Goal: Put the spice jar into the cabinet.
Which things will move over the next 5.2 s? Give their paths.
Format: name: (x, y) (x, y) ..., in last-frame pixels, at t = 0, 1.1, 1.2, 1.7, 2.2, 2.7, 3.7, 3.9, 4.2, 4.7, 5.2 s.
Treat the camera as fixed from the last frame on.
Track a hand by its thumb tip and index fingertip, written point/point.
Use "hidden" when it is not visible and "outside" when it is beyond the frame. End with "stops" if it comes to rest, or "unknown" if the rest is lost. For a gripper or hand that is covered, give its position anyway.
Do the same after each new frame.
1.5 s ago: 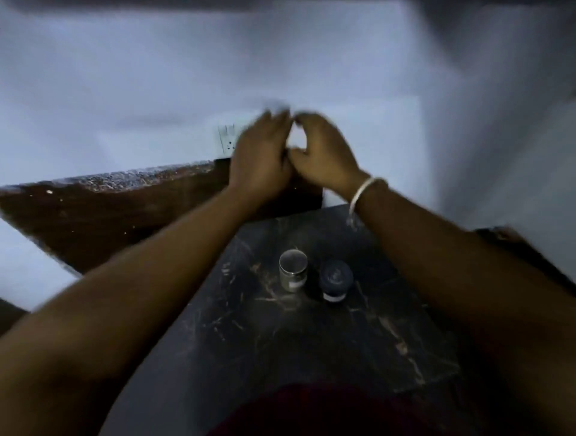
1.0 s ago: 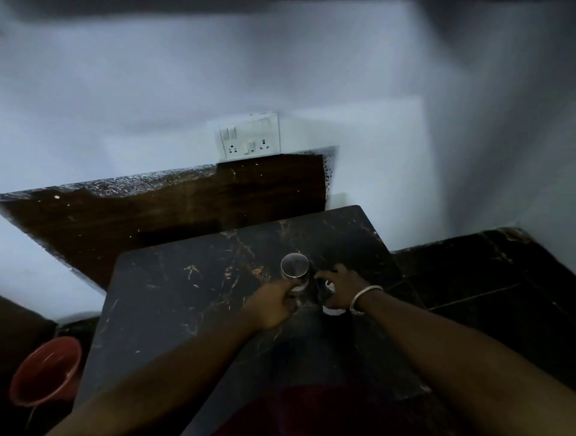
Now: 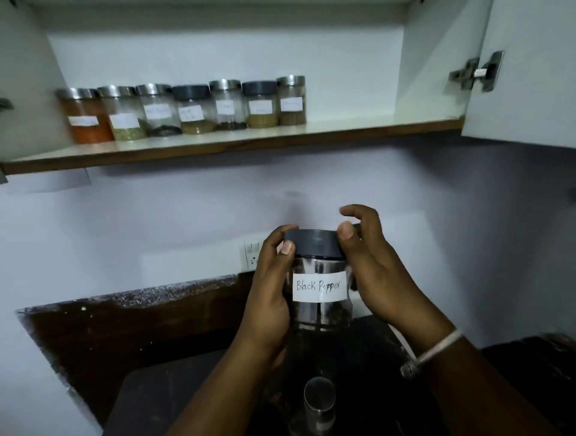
black pepper jar with dark gray lid: (319, 280) (318, 94) (318, 99) (319, 102) stops
cinnamon jar with silver lid: (320, 405) (320, 405) (320, 405) (320, 405) (320, 405) (316, 411) (307, 277) (305, 266) (322, 205) (361, 66) (347, 98)
left hand: (295, 243)/(303, 227) (271, 121)/(266, 119) (270, 122)/(266, 121) (270, 122)/(264, 118) (277, 133)/(273, 132) (277, 360)/(283, 349) (284, 248)/(303, 241) (284, 236)/(302, 230) (305, 185)/(317, 174) (287, 116)/(269, 122) (284, 126)/(268, 127)
right hand: (344, 227)/(335, 208) (314, 109)/(327, 79) (316, 108)/(328, 81) (310, 124)/(345, 74) (279, 168)/(296, 148) (305, 418)/(300, 380) (325, 238)/(310, 223) (321, 228)/(311, 199) (303, 257)/(345, 146) (348, 95)/(373, 46) (342, 118)/(360, 80)

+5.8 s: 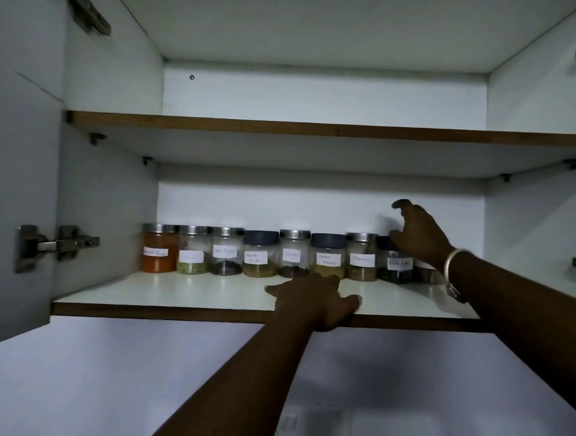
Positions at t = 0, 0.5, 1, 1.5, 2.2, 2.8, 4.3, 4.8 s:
right hand: (393, 234)/(399, 203) (426, 247)/(434, 233) (434, 249)/(430, 237) (398, 256)/(392, 239) (367, 245)/(364, 234) (328, 245)/(324, 238) (272, 234)/(262, 235) (268, 229)/(265, 216)

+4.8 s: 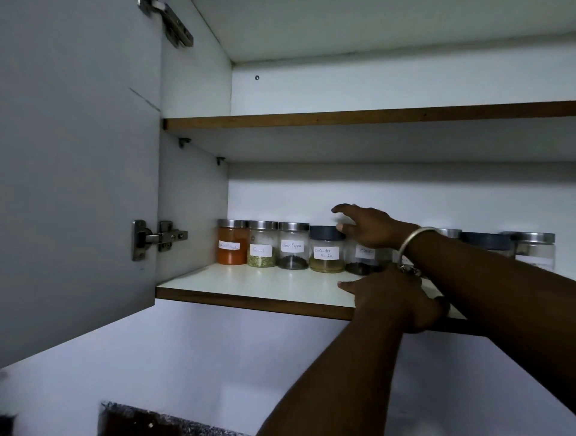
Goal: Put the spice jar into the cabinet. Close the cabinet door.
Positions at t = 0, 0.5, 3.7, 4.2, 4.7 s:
wood-grain cabinet door with scuff mark: (74, 157) (74, 157) (270, 106) (542, 29) (542, 29)
right hand: (338, 225)/(334, 212) (355, 299)/(362, 290) (453, 256)/(449, 223) unknown

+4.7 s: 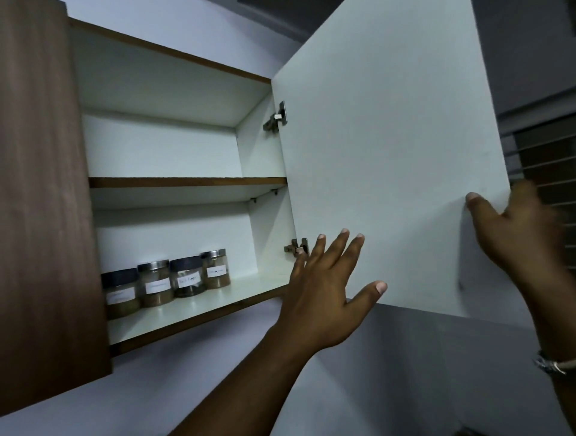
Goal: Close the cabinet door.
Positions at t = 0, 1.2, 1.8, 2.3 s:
wood-grain cabinet door with scuff mark: (38, 198) outside outside outside
wood-grain cabinet door: (392, 162) (231, 187) (220, 184) (233, 182)
left hand: (381, 280)/(361, 231) (58, 285)/(36, 238) (72, 302)/(25, 252) (71, 304)/(28, 253)
right hand: (472, 193)/(496, 193) (109, 296)/(127, 252) (127, 283)/(130, 247) (125, 284)/(128, 248)

